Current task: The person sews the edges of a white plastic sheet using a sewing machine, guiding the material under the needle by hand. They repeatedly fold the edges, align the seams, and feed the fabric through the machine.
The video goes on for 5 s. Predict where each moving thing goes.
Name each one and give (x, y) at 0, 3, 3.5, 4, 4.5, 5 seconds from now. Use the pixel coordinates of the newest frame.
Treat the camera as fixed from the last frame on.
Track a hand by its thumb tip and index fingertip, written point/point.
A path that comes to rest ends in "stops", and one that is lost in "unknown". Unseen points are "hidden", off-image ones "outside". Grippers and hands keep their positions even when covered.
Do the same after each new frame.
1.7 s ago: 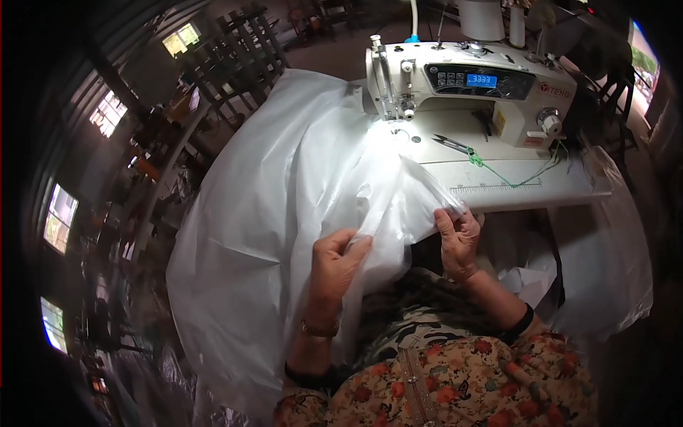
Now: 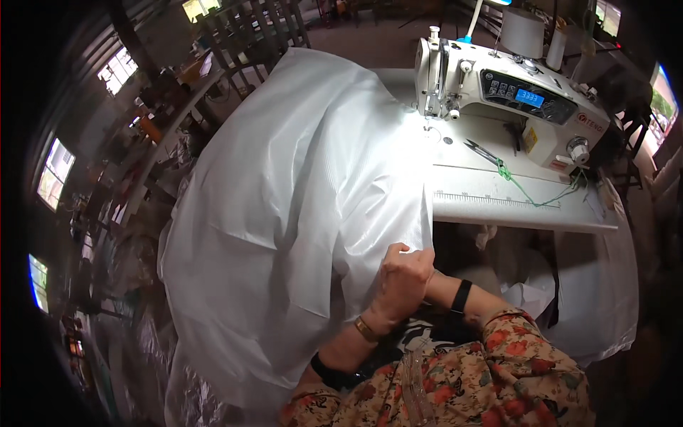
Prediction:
white woven plastic sack: (293, 203) (261, 188) (283, 225) (289, 235) stops
left hand: (429, 264)/(425, 267) (384, 268)/(380, 243) (411, 286)/(411, 281) (418, 267)/(422, 255) (424, 266)/(425, 254) (419, 261)/(418, 253)
right hand: (382, 250)/(374, 242) (395, 249)/(396, 243) (434, 257)/(430, 253) (425, 259)/(433, 243) (430, 257)/(434, 253) (427, 263)/(421, 255)

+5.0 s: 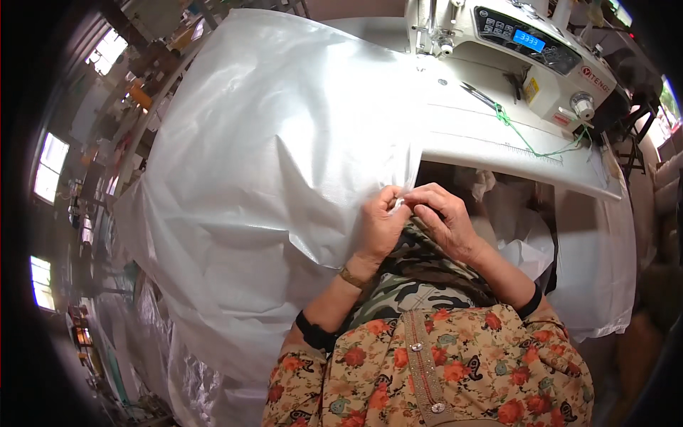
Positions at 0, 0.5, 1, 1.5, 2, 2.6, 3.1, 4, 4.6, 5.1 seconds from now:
white woven plastic sack: (272, 176) (268, 168) (276, 171) (276, 181) (278, 189) (282, 195) (282, 194) (279, 195) (278, 198) (275, 175)
left hand: (410, 204)/(410, 196) (403, 190)/(398, 195) (413, 211)/(412, 215) (416, 210)/(411, 214) (452, 257)/(451, 236) (407, 204)/(425, 201) (409, 200)/(416, 199) (405, 197)/(414, 203) (406, 197)/(416, 204) (427, 242)/(439, 228)
right hand: (418, 205)/(412, 197) (379, 166)/(374, 155) (428, 128)/(436, 131) (430, 170)/(418, 164) (431, 192)/(428, 187) (436, 194)/(429, 189) (431, 193)/(425, 184) (431, 200)/(423, 196) (417, 197)/(412, 191) (421, 205)/(415, 196)

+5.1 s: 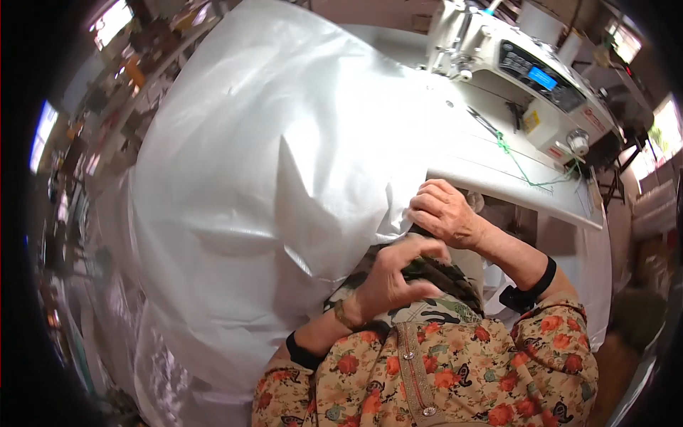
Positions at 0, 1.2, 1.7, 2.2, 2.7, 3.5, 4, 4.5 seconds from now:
white woven plastic sack: (272, 176) (270, 143) (273, 142) (286, 138) (284, 131) (279, 124) (283, 125) (288, 115)
left hand: (430, 262)/(440, 247) (394, 220)/(395, 216) (385, 214)/(394, 210) (407, 222)/(405, 224) (419, 184)/(413, 191) (434, 122)/(433, 124) (423, 153)/(420, 154) (412, 130)/(409, 135)
right hand: (419, 223)/(415, 213) (406, 190)/(415, 169) (410, 163)/(420, 139) (414, 142)/(430, 130) (420, 135)/(428, 118) (435, 121)/(431, 115) (438, 125)/(430, 120) (431, 126)/(426, 115)

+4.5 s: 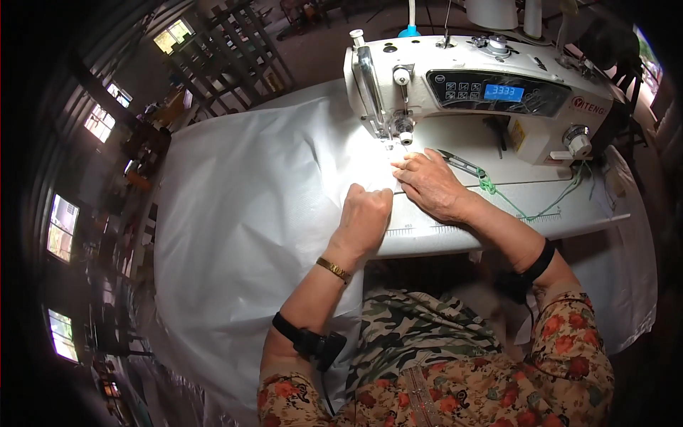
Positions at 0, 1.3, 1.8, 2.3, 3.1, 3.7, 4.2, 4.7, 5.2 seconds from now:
white woven plastic sack: (261, 230) (261, 226) (259, 230) (247, 243) (240, 264) (234, 264) (229, 288) (239, 311) (244, 312)
black thread snips with green string: (462, 163) (462, 163) (462, 163) (446, 170) (420, 180) (405, 172) (421, 187) stops
left hand: (385, 200)/(383, 207) (390, 177)/(388, 183) (395, 195)/(395, 199) (384, 167)/(383, 171) (351, 180)/(352, 177) (366, 187)/(365, 182) (321, 313)/(296, 290) (289, 389)/(286, 397) (279, 400)/(277, 404)
right hand: (405, 186)/(397, 173) (402, 138)/(407, 148) (405, 138)/(410, 151) (427, 163)/(434, 157) (429, 185)/(432, 183) (405, 178)/(414, 175) (320, 190)/(317, 160) (320, 244)/(310, 219) (354, 375)/(336, 370)

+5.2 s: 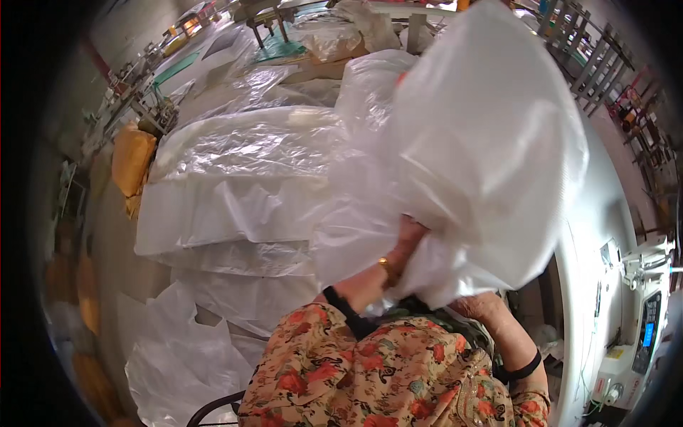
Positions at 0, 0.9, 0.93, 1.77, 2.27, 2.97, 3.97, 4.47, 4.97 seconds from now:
white woven plastic sack: (480, 165) (179, 322) (177, 322) hidden hidden hidden hidden hidden hidden
left hand: (336, 206)/(325, 202) (258, 216)/(256, 219) (256, 217)/(254, 221) (430, 190)/(433, 187) (432, 187)/(433, 184) (430, 185)/(431, 181) stops
right hand: (439, 292)/(437, 272) (570, 233)/(572, 224) (570, 233)/(573, 224) (570, 244)/(576, 234) stops

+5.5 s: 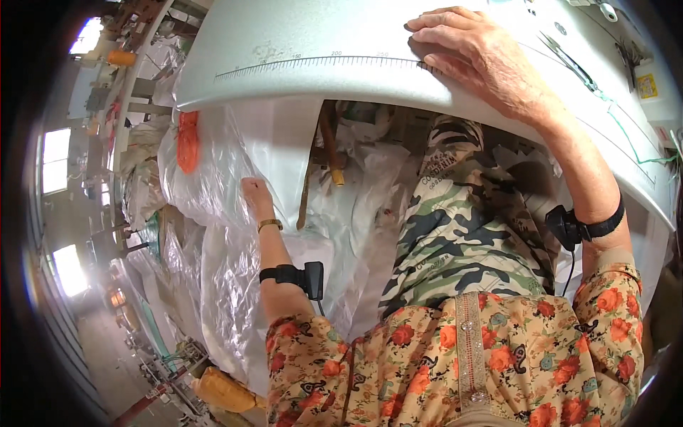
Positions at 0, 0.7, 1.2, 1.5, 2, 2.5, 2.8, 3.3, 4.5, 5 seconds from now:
white woven plastic sack: (269, 149) (269, 149) (269, 150) (291, 154) (321, 163) (391, 200) (442, 186) (498, 204) (417, 228) (258, 109)
left hand: (256, 181)/(257, 182) (277, 168)/(268, 168) (241, 169)/(245, 170) (310, 191)/(310, 193) (334, 217)/(332, 232) (421, 299)/(410, 268) (446, 262)/(450, 237) (411, 203)/(425, 194) unknown
right hand: (437, 59)/(430, 42) (433, 61)/(427, 42) (428, 55)/(418, 36) (432, 54)/(425, 36) (378, 229)/(368, 220) (450, 244)/(446, 232) (461, 260)/(468, 247) (505, 253)/(504, 247) (488, 236)/(505, 196) (488, 247)/(498, 209)

